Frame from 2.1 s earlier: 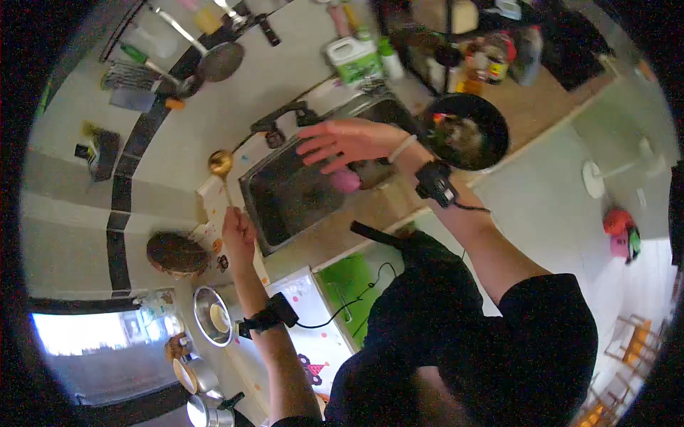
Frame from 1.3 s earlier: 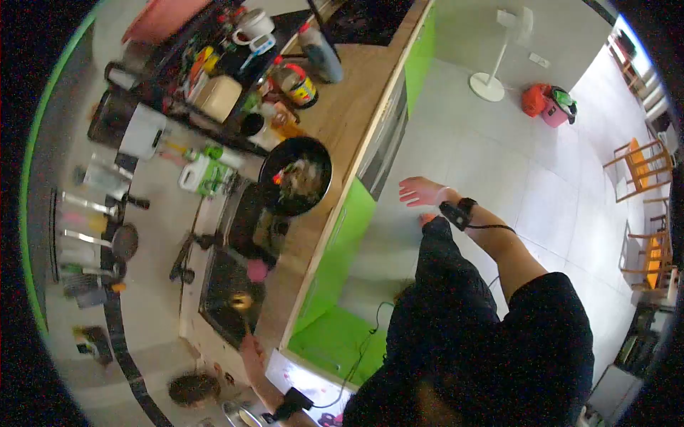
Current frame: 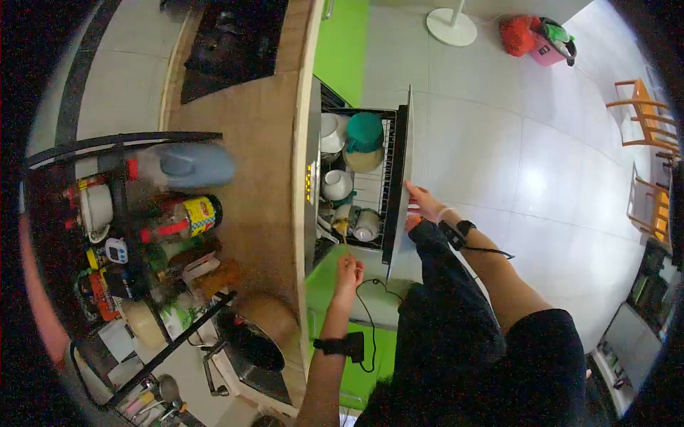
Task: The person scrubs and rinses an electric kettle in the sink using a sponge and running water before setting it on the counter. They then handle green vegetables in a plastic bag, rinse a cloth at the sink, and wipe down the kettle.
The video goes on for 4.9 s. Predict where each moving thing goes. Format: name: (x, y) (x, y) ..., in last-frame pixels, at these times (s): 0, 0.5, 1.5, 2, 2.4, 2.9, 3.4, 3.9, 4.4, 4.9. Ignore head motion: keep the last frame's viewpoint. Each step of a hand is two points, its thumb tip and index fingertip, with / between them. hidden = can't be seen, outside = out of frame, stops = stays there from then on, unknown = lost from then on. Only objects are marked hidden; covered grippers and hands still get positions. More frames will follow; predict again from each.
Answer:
golden spoon: (343, 235) (326, 222) hidden hidden hidden hidden hidden hidden hidden hidden
dish rack drawer: (369, 184) (371, 180) (340, 287) (343, 365) (343, 365) (343, 365) hidden hidden hidden hidden
cream electric kettle: hidden hidden outside outside outside outside outside (283, 426) (274, 404) (251, 415)
pink sponge cloth: (268, 363) (268, 363) (268, 363) (268, 363) (268, 363) (268, 363) (268, 366) (263, 355) (265, 327) (225, 397)
left hand: (352, 254)/(354, 257) (327, 228)/(332, 229) (395, 400)/(399, 397) outside outside outside outside (261, 425)/(260, 425) (262, 401)/(260, 401) (243, 424)/(238, 420)
right hand: (408, 181)/(402, 188) (408, 223)/(411, 213) (330, 207)/(334, 212) (343, 271)/(354, 271) (343, 382)/(351, 379) (299, 397)/(300, 391) (265, 378)/(261, 373) (248, 362)/(253, 356) (256, 337)/(255, 333) (217, 409)/(214, 402)

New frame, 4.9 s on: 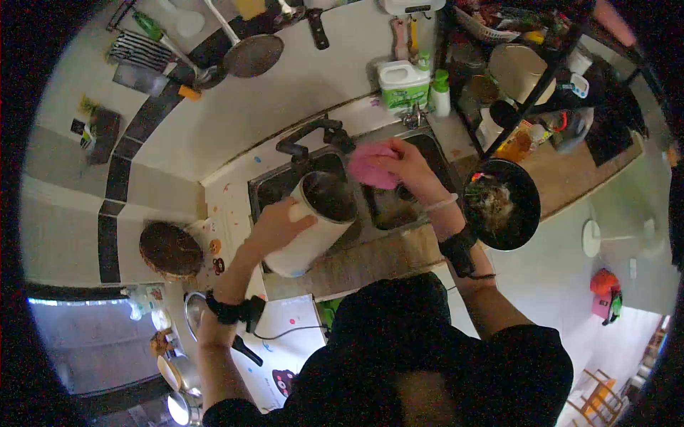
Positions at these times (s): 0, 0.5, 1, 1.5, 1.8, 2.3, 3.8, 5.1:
cream electric kettle: (311, 222) (352, 182) (369, 185) (352, 192) (351, 197) (360, 209) (355, 216) (358, 204)
pink sponge cloth: (373, 165) (358, 173) (373, 180) (359, 188) (353, 194) (356, 217) (353, 203) (339, 190)
left hand: (313, 215)/(299, 201) (339, 189)/(324, 185) (356, 200)/(342, 191) (339, 214)/(326, 205) (342, 224)/(329, 212) (346, 238)/(335, 225) (346, 245)/(336, 232) (343, 224)/(335, 212)
right hand: (376, 154)/(377, 147) (438, 55)/(434, 62) (418, 64)/(421, 64) (394, 85)/(394, 99) (355, 200)/(352, 193) (355, 213)/(356, 203) (346, 217)/(339, 213) (328, 186)/(331, 178)

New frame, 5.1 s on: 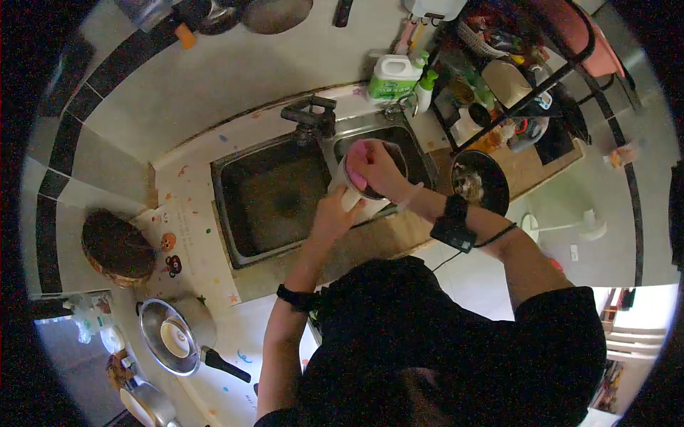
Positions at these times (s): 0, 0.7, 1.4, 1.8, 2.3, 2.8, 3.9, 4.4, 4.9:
cream electric kettle: (369, 179) (371, 176) (363, 179) (363, 180) (366, 179) (366, 181) (366, 181) (377, 194) (381, 203)
pink sponge cloth: (358, 162) (372, 163) (358, 169) (350, 173) (366, 181) (382, 189) (377, 168) (373, 190) (369, 210)
left hand: (364, 197)/(350, 186) (365, 192)/(350, 176) (356, 203)/(341, 192) (354, 203)/(340, 193) (358, 203)/(344, 188) (357, 202)/(346, 189) (360, 204)/(346, 188) (371, 222)/(357, 210) (374, 235)/(361, 221)
right hand: (357, 154)/(356, 147) (383, 157)/(381, 155) (358, 183)/(357, 183) (355, 171)/(353, 171) (357, 185)/(357, 183) (379, 175)/(380, 175) (392, 191)/(386, 180) (372, 207)/(361, 198) (381, 213)/(366, 199)

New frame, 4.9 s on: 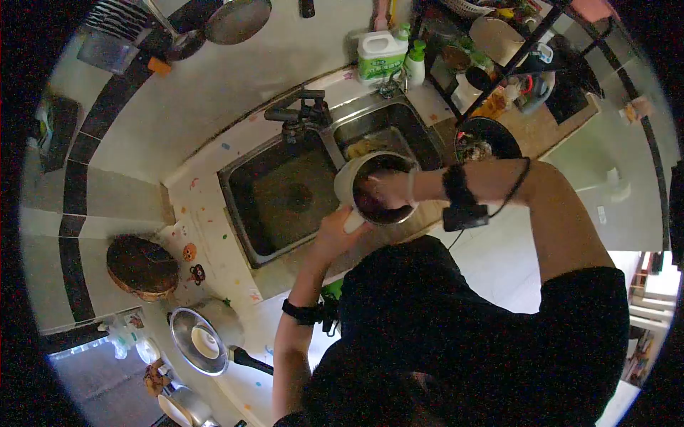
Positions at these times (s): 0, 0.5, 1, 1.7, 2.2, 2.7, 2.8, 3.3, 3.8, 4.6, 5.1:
cream electric kettle: (375, 189) (378, 187) (374, 185) (380, 193) (374, 182) (363, 168) (361, 165) (367, 163) (363, 164) (375, 185) (370, 176)
pink sponge cloth: (369, 196) (364, 187) (360, 178) (357, 183) (355, 187) (340, 157) (338, 157) (358, 170) (379, 174) (373, 170) (369, 167)
left hand: (371, 223)/(358, 209) (371, 221)/(360, 207) (368, 218)/(356, 202) (368, 223)/(358, 208) (363, 214)/(350, 207) (353, 190)/(342, 180) (349, 184)/(339, 176) (356, 179)/(343, 171) (355, 187)/(342, 174) (364, 214)/(353, 200) (365, 203)/(348, 192)
right hand: (381, 197)/(364, 185) (379, 193)/(369, 187) (371, 191)/(364, 189) (374, 196)/(369, 197) (369, 197)/(365, 200) (335, 172)/(333, 170) (337, 171)/(335, 168) (357, 171)/(361, 170) (391, 172)/(392, 170) (386, 193)/(380, 191) (362, 153)/(353, 154)

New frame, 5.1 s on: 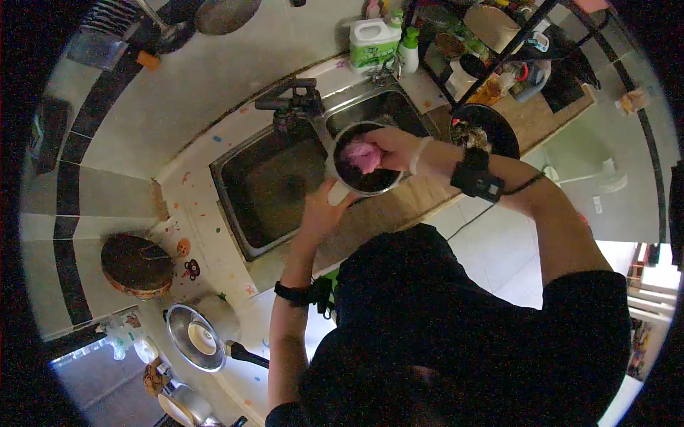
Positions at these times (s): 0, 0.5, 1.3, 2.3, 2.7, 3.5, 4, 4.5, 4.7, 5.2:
cream electric kettle: (363, 163) (362, 149) (278, 198) (284, 158) (282, 166) (263, 200) (274, 202) (374, 119) (384, 99) (372, 124)
pink sponge cloth: (362, 155) (384, 113) (393, 152) (392, 148) (392, 148) (392, 148) (392, 148) hidden hidden hidden
left hand: (358, 191)/(341, 180) (350, 165)/(337, 160) (288, 175)/(269, 172) (281, 155)/(264, 158) (280, 153)/(264, 158) (268, 176)/(248, 182) (269, 185)/(249, 192) (370, 113)/(354, 113) (394, 115)/(379, 109) (307, 114)/(278, 111)
right hand: (354, 140)/(345, 142) (400, 101)/(391, 101) (374, 129)/(374, 127) (282, 84)/(286, 79) (281, 81)/(294, 83) (284, 166)/(287, 163) (309, 147)/(303, 146) (411, 75)/(410, 73) (393, 91)/(392, 115) (369, 112)/(370, 119)

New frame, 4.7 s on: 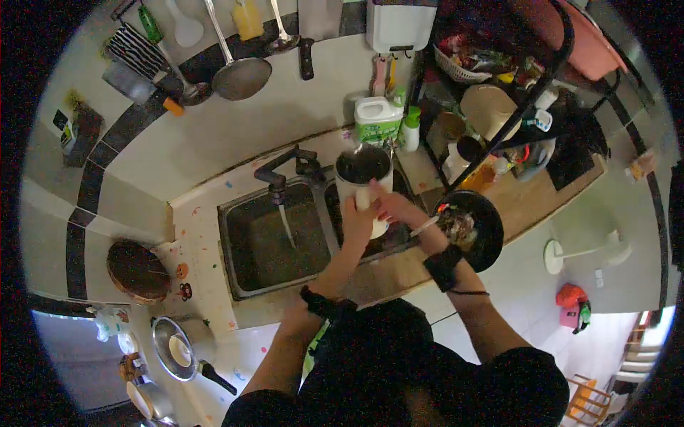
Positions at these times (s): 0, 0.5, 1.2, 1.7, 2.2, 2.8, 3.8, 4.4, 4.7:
cream electric kettle: (364, 188) (355, 207) (354, 215) (363, 209) (368, 202) (375, 195) (365, 203) stops
black swivel faucet: (284, 165) (282, 168) (327, 171) stops
left hand: (372, 204)/(360, 196) (292, 196)/(269, 188) (350, 194)/(336, 176) (352, 181)/(353, 177) (361, 188)/(357, 187) (350, 200)/(348, 197) (335, 199)/(333, 201) (337, 191)/(335, 189) (344, 193)/(337, 179)
right hand: (371, 183)/(371, 203) (353, 196)/(354, 202) (359, 216)/(360, 221) (361, 208)/(365, 213) (351, 203)/(360, 201) (375, 194)/(386, 196) (379, 206)/(381, 200) stops

